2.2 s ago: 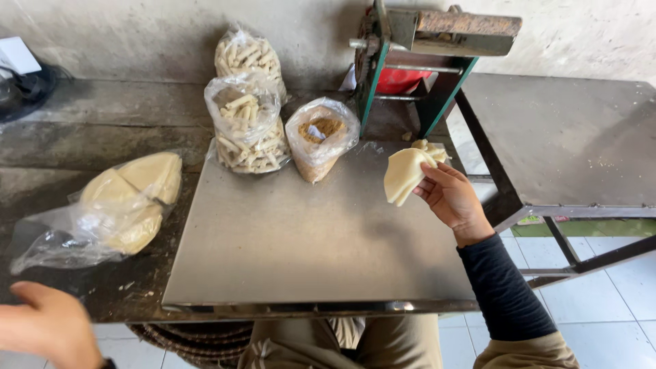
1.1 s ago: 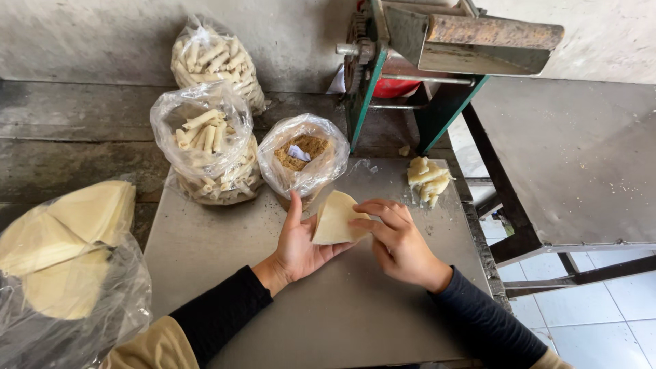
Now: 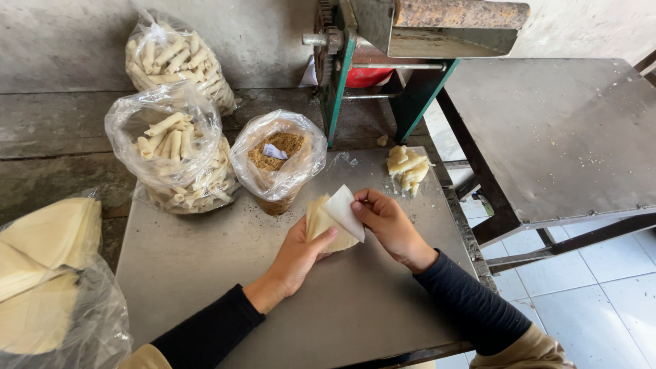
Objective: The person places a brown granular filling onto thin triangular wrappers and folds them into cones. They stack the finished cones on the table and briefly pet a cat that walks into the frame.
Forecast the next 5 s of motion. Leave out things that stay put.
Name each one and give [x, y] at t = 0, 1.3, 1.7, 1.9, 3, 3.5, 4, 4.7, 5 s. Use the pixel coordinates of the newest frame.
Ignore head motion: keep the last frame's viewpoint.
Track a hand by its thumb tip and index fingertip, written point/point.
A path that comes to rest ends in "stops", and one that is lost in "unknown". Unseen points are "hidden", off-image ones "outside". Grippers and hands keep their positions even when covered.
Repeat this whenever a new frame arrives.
thin triangular wrapper: [344, 210] [341, 169] [341, 174] [342, 175] [338, 174] [338, 174] [338, 174] hidden hidden
thin triangular wrapper: hidden hidden hidden hidden hidden hidden [348, 190] [343, 178] [342, 178]
left hand: [334, 227]/[337, 213] [315, 230]/[326, 220] [315, 230]/[323, 219] [315, 230]/[323, 218] [286, 213]/[332, 215] [323, 233]/[336, 224] [320, 231]/[329, 225] [317, 230]/[325, 220] [315, 230]/[324, 220]
right hand: [354, 203]/[346, 203] [357, 183]/[341, 178] [353, 190]/[340, 182] [352, 192]/[339, 183] [339, 255]/[332, 238] [338, 237]/[335, 233] [362, 187]/[357, 186] [351, 194]/[341, 183] [350, 197]/[340, 186]

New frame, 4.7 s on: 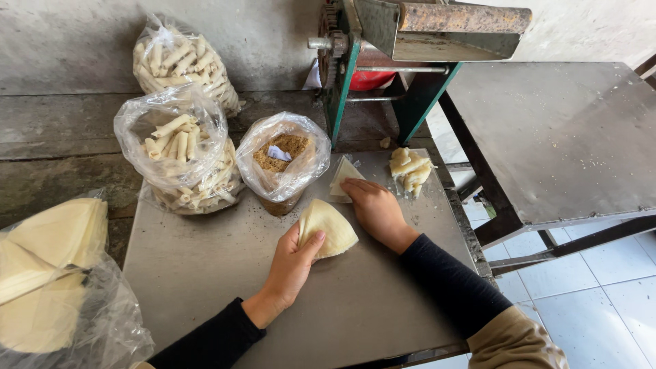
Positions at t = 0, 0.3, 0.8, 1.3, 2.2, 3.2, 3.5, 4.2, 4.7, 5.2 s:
thin triangular wrapper: hidden hidden hidden hidden hidden hidden hidden hidden [332, 223] [350, 197]
left hand: [321, 231]/[329, 221] [319, 231]/[328, 221] [286, 215]/[329, 213] [326, 242]/[334, 224] [317, 230]/[328, 222] [284, 215]/[326, 212] [284, 214]/[327, 214] [314, 224]/[333, 218] [331, 241]/[335, 222] [313, 225]/[326, 222]
right hand: [355, 195]/[345, 185] [353, 199]/[344, 187] [337, 247]/[333, 221] [339, 240]/[333, 233] [357, 190]/[348, 179] [336, 254]/[328, 227] [333, 252]/[331, 242] [335, 238]/[333, 234] [333, 232]/[332, 227] [370, 188]/[359, 187]

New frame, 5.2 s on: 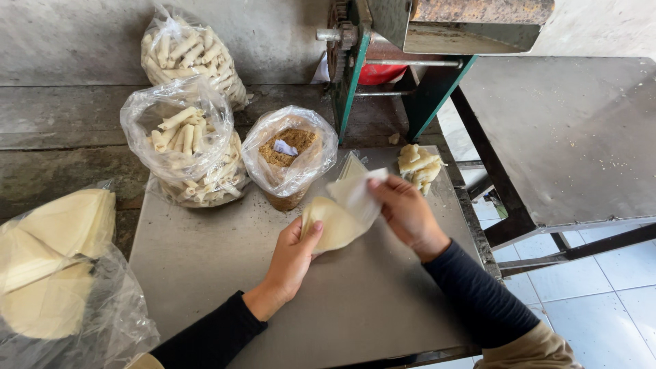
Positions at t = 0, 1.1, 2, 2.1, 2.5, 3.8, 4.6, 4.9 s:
left hand: [318, 221]/[331, 218] [312, 219]/[323, 212] [283, 208]/[325, 206] [283, 208]/[326, 207] [288, 210]/[330, 209] [291, 211]/[330, 208] [287, 213]/[334, 203] [314, 224]/[336, 208]
right hand: [377, 185]/[366, 184] [360, 208]/[352, 190] [334, 243]/[332, 219] [330, 250]/[327, 232] [335, 249]/[331, 235] [332, 247]/[330, 234] [331, 241]/[328, 236] [338, 232]/[333, 229]

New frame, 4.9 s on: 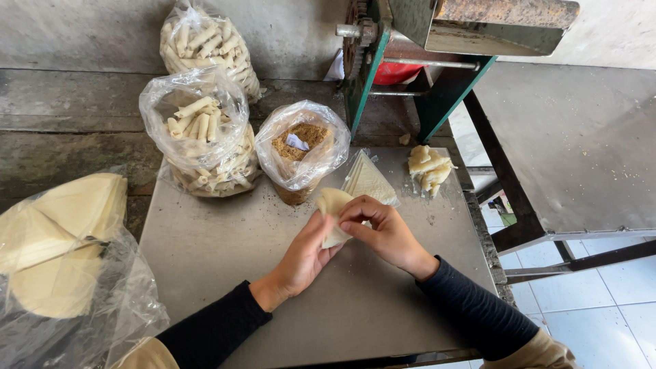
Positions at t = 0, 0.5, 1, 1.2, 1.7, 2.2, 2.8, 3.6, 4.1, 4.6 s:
thin triangular wrapper: hidden [340, 219] [416, 162] [371, 182] [370, 183] [372, 184] [381, 186] stops
thin triangular wrapper: hidden hidden hidden hidden hidden hidden hidden [340, 216] [353, 209] [416, 159]
left hand: [324, 219]/[345, 205] [334, 222]/[340, 212] [323, 216]/[327, 206] [320, 215]/[325, 203] [322, 214]/[326, 200] [323, 215]/[329, 202] [323, 223]/[338, 205] [340, 225]/[342, 209] [336, 220]/[338, 207] [324, 208]/[326, 202]
right hand: [347, 228]/[342, 224] [341, 230]/[338, 215] [412, 161]/[407, 160] [379, 189]/[372, 182] [375, 211]/[362, 202] [372, 214]/[361, 203] [352, 237]/[349, 217] [351, 227]/[350, 220] [358, 210]/[354, 204] [407, 175]/[404, 169]

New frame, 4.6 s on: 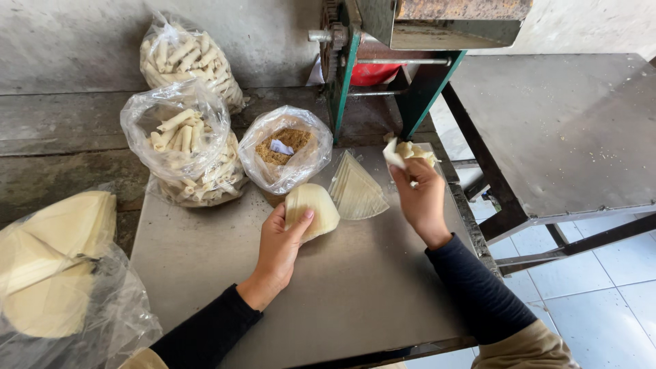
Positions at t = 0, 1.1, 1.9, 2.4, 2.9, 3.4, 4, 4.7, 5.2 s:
stack of triangular wrappers: [312, 210] [311, 210] [324, 210] [325, 207] [322, 209] [321, 209] stops
thin triangular wrapper: [398, 155] [355, 188] [358, 180] [358, 180] [358, 180] [358, 180] [358, 180] hidden hidden
thin triangular wrapper: hidden hidden hidden hidden [330, 208] [331, 214] [361, 184] [357, 193] [357, 193]
left hand: [310, 210]/[313, 203] [311, 212]/[311, 202] [314, 224]/[326, 202] [330, 229]/[332, 205] [330, 228]/[333, 204] [326, 227]/[329, 205] [317, 217]/[317, 206] [313, 214]/[314, 201] [309, 211]/[317, 200]
right hand: [391, 171]/[387, 166] [369, 217]/[355, 206] [344, 231]/[344, 207] [342, 232]/[339, 224] [340, 233]/[338, 222] [339, 228]/[336, 222] [372, 186]/[366, 181] [371, 218]/[363, 216] [365, 223]/[361, 218]

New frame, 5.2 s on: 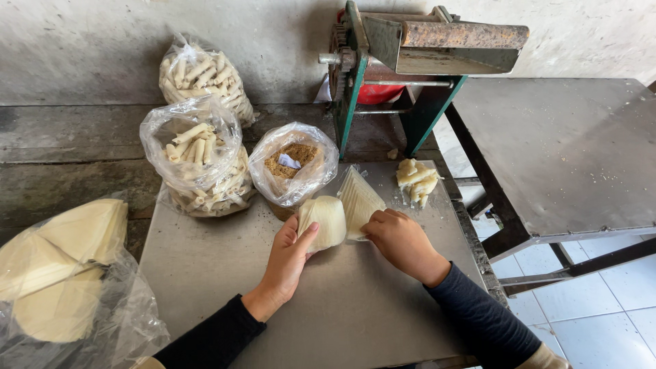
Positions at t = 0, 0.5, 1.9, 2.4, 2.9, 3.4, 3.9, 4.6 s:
stack of triangular wrappers: [322, 222] [333, 223] [315, 222] [315, 221] [318, 222] [331, 233] [320, 224] [325, 228]
thin triangular wrapper: hidden hidden [387, 184] [367, 213] [367, 215] [369, 214] [369, 214] hidden
thin triangular wrapper: hidden hidden hidden hidden hidden [342, 239] [385, 187] [369, 224]
left hand: [314, 223]/[323, 213] [331, 244]/[337, 217] [314, 228]/[314, 215] [314, 230]/[316, 215] [318, 231]/[320, 215] [336, 246]/[340, 233] [315, 226]/[323, 218] [320, 229]/[327, 218]
right hand: [368, 237]/[365, 232] [345, 257]/[347, 234] [390, 201]/[381, 191] [375, 243]/[361, 229] [372, 247]/[360, 233] [351, 246]/[350, 231] [393, 209]/[387, 203] [382, 248]/[372, 240]

